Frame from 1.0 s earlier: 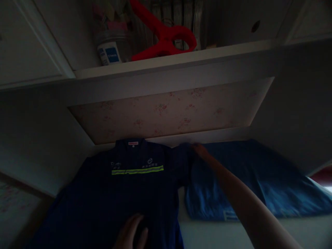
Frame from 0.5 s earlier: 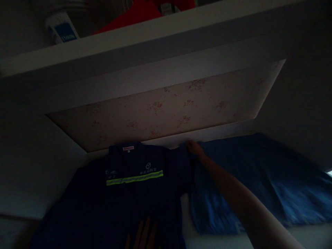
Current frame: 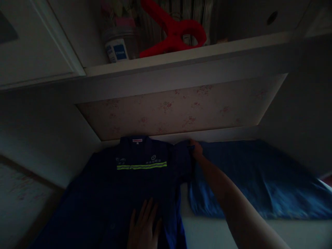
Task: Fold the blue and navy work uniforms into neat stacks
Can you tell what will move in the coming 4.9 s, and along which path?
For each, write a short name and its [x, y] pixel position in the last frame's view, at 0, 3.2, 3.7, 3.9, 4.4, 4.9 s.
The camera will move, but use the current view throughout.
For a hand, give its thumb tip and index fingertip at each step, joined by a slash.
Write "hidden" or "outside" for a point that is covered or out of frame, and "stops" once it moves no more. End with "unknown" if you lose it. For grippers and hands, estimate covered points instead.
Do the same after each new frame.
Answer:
blue work shirt with thin yellow stripe: [254, 180] [104, 248] [117, 230] [127, 209] [129, 195] [118, 213]
right hand: [188, 144]/[189, 143] [175, 236]/[169, 217] [154, 169]/[154, 170] [150, 152]/[152, 151] [150, 141]/[150, 134] [172, 210]/[170, 203]

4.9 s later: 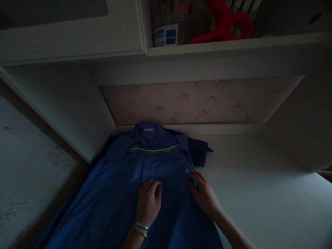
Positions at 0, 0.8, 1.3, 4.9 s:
blue work shirt with thin yellow stripe: [137, 190] [137, 190] [137, 190] [207, 226]
left hand: [159, 188]/[161, 185] [162, 194]/[166, 194] [163, 194]/[166, 194] [145, 166]/[142, 156]
right hand: [190, 184]/[187, 180] [202, 202]/[197, 205] [202, 202]/[198, 205] [263, 159]/[260, 151]

